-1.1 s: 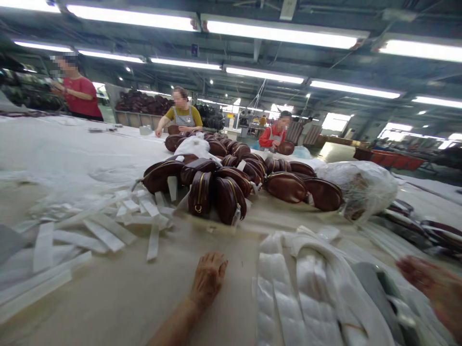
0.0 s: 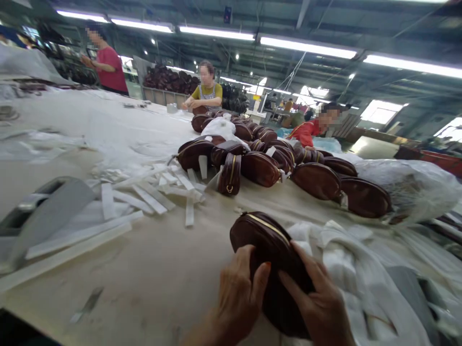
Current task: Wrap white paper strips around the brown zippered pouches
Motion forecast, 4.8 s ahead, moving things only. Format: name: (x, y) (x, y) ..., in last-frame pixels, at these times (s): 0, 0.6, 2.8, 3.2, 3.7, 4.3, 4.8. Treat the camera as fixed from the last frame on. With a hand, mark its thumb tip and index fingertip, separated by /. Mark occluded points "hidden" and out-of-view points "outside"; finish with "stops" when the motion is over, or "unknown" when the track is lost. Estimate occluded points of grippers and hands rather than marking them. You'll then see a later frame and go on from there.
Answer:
brown zippered pouch: (273, 269) (250, 311) hidden (219, 318) (238, 331) (238, 333) (239, 316)
folded white padding strip: hidden hidden (191, 207) (239, 230) (237, 285) (235, 301) (238, 283)
left hand: (262, 262)/(258, 250) (255, 322)/(256, 288) unknown
right hand: (283, 273)/(288, 245) (270, 313)/(264, 291) (206, 225)/(201, 226) (269, 257)/(264, 243) (287, 311)/(270, 302) (290, 322)/(268, 319) (261, 303)/(261, 306)

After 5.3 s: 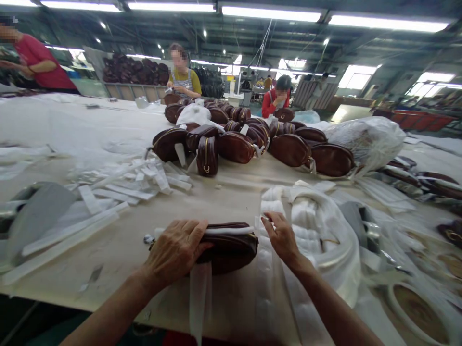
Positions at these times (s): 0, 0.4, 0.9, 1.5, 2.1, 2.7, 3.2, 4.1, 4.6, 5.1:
brown zippered pouch: (213, 248) (212, 249) (208, 249) (208, 247) (212, 251) (201, 249) (204, 251) (209, 246) (205, 228) (222, 241)
folded white padding strip: (213, 232) (211, 233) (210, 232) (206, 232) (212, 232) (203, 231) (211, 234) (216, 211) (208, 190) hidden
white paper strip: hidden hidden hidden (268, 236) (214, 194) (193, 212) (202, 228) (189, 201) (183, 186) (208, 205)
left hand: (209, 240)/(208, 224) (209, 241)/(207, 226) (208, 241)/(206, 226) (207, 240)/(206, 226) (211, 242)/(206, 226) (207, 244)/(199, 211) (208, 248)/(215, 224) (198, 224)/(204, 206) (203, 200)/(206, 193) (221, 211)/(216, 213)
right hand: (264, 221)/(261, 219) (266, 219)/(269, 229) (250, 230)/(253, 233) (270, 207)/(274, 200) (220, 195)/(227, 195) (206, 218)/(206, 225) (202, 224)/(204, 232) unknown

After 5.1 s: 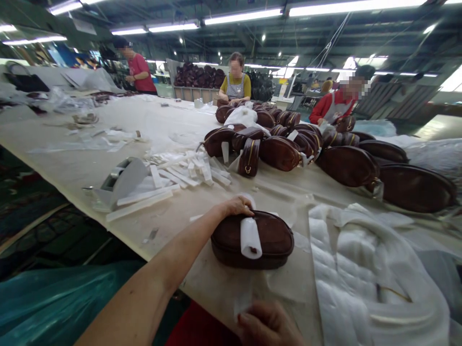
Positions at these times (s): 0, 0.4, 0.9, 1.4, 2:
white paper strip: (248, 202) (250, 202) (251, 199) (252, 195) (251, 224)
left hand: (257, 211)/(252, 212) (256, 215)/(251, 214) (253, 207)/(250, 211) (252, 205)/(252, 208) (251, 241)/(252, 247)
right hand: (242, 315)/(247, 338) (259, 250)/(244, 227) (257, 259)/(246, 245) (258, 257)/(247, 246) (260, 256)/(253, 247)

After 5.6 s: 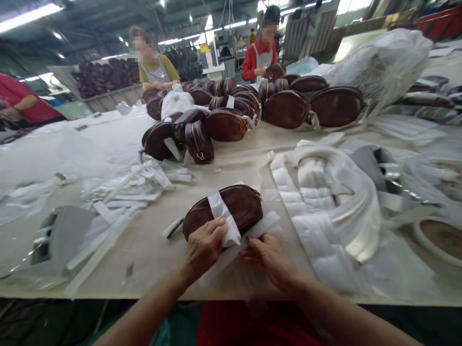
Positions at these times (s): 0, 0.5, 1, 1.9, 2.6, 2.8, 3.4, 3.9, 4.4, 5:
white paper strip: (220, 210) (218, 210) (213, 210) (214, 210) (215, 213) (218, 215) (217, 216) (217, 217) (216, 213) (212, 205)
white paper strip: (244, 244) (248, 235) (245, 230) stops
left hand: (219, 235)/(228, 229) (226, 241)/(228, 228) (224, 243)/(228, 235) (228, 240)/(228, 231) (229, 237)/(230, 230) (230, 239)/(231, 230) (228, 239)/(230, 230) (228, 239)/(230, 232) (226, 252)/(230, 242) (222, 223)/(224, 214)
right hand: (243, 237)/(247, 240) (237, 230)/(242, 234) (230, 231)/(221, 228) (233, 238)/(224, 232) (244, 240)/(228, 235) (265, 269)/(246, 265) (252, 270)/(243, 277) (257, 283)/(244, 281) (219, 206)/(215, 213) (216, 204)/(221, 207)

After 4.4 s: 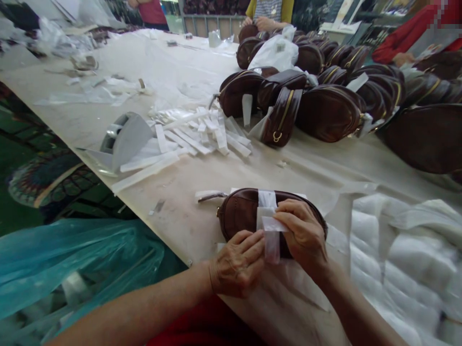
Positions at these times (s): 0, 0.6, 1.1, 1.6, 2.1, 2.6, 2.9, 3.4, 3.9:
white paper strip: (269, 219) (268, 205) (273, 215) (283, 226) (283, 233) (275, 227) (270, 222) (269, 217) (267, 213)
left hand: (258, 270)/(266, 260) (273, 237)/(276, 225) (266, 236)/(278, 218) (274, 233)/(298, 224) (275, 233)/(300, 227) (275, 236)/(279, 224) (270, 236)/(276, 218) (271, 243)/(277, 220) (271, 242)/(276, 222)
right hand: (282, 217)/(272, 222) (275, 208)/(276, 214) (307, 217)/(310, 214) unknown

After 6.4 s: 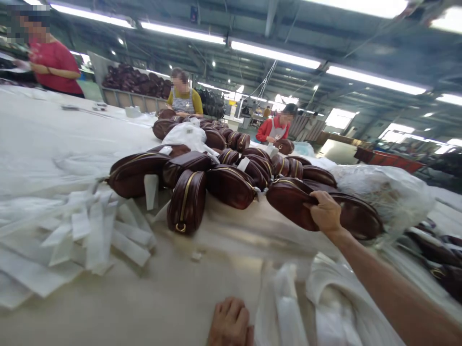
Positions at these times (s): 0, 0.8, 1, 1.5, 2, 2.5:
brown zippered pouch: (296, 203) hidden hidden hidden hidden outside

